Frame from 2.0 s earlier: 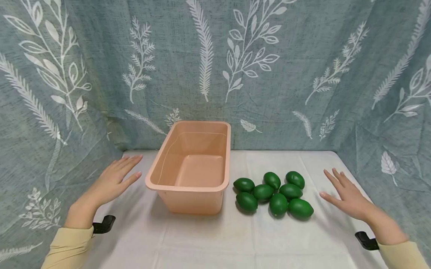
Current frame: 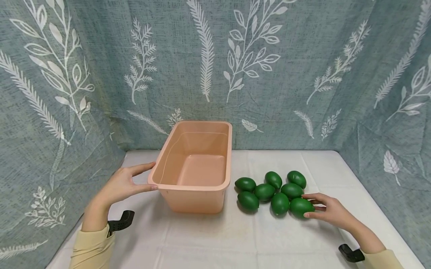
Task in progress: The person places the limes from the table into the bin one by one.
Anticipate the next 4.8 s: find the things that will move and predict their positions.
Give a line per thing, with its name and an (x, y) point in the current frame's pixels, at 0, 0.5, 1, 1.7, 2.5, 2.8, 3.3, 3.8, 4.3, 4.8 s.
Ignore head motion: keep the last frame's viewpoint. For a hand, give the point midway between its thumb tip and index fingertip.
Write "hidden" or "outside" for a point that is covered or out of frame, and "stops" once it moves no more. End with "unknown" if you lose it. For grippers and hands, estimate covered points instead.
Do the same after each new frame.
green lime: (302, 208) (302, 209) (302, 208) (295, 190) (278, 163) (268, 157) (252, 149) (231, 144) (210, 145) (188, 184)
right hand: (292, 202) (288, 204) (290, 204) (284, 186) (267, 161) (258, 155) (241, 147) (221, 143) (201, 143) (194, 142)

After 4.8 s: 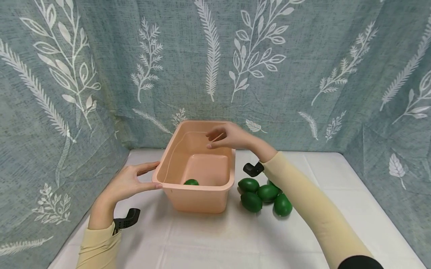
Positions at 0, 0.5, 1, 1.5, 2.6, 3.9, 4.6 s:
green lime: (300, 179) (300, 179) (300, 179) (300, 179) (300, 181) (303, 176) (297, 166)
right hand: (199, 141) (229, 143) (255, 150) (275, 159) (289, 173) (289, 170) (283, 160)

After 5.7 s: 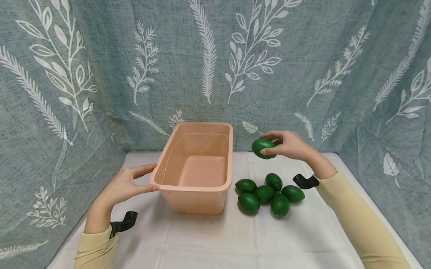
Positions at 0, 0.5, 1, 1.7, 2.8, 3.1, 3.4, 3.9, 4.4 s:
green lime: (264, 148) (243, 146) (225, 146) (202, 156) (196, 178) stops
right hand: (251, 144) (231, 142) (213, 142) (195, 146) (242, 151) (253, 157) (262, 162) (273, 172) (281, 181)

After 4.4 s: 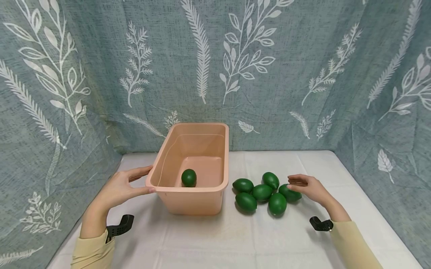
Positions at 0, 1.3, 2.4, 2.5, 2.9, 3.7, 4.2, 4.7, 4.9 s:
green lime: (290, 193) (289, 191) (289, 180) (288, 178) (281, 170) (267, 154) (254, 147) (236, 142) (231, 141)
right hand: (278, 180) (278, 187) (278, 176) (277, 174) (270, 166) (256, 152) (243, 145) (225, 140) (220, 139)

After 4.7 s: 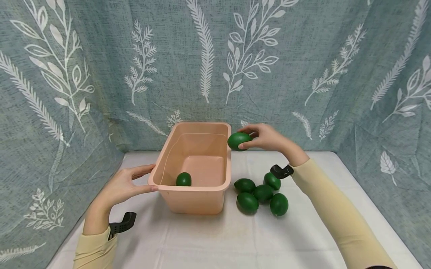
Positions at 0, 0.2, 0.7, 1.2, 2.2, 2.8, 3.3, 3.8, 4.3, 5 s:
green lime: (240, 141) (234, 140) (218, 138) (213, 166) stops
right hand: (229, 140) (223, 138) (206, 136) (196, 134) (231, 143) (249, 157) (261, 170) (269, 188) (270, 197) (270, 197)

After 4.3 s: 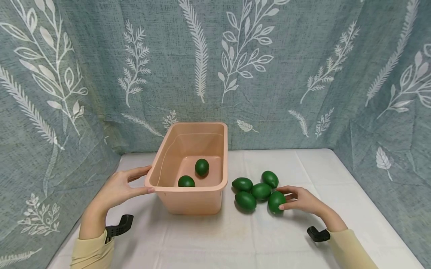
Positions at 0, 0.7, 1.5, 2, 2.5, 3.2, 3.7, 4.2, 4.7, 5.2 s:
green lime: (277, 203) (278, 201) (274, 179) (263, 166) (248, 153) (226, 145) (211, 142) (194, 146) (210, 185) (210, 185)
right hand: (268, 196) (267, 196) (263, 174) (253, 161) (237, 149) (216, 141) (201, 138) (188, 137) (201, 137) (224, 145)

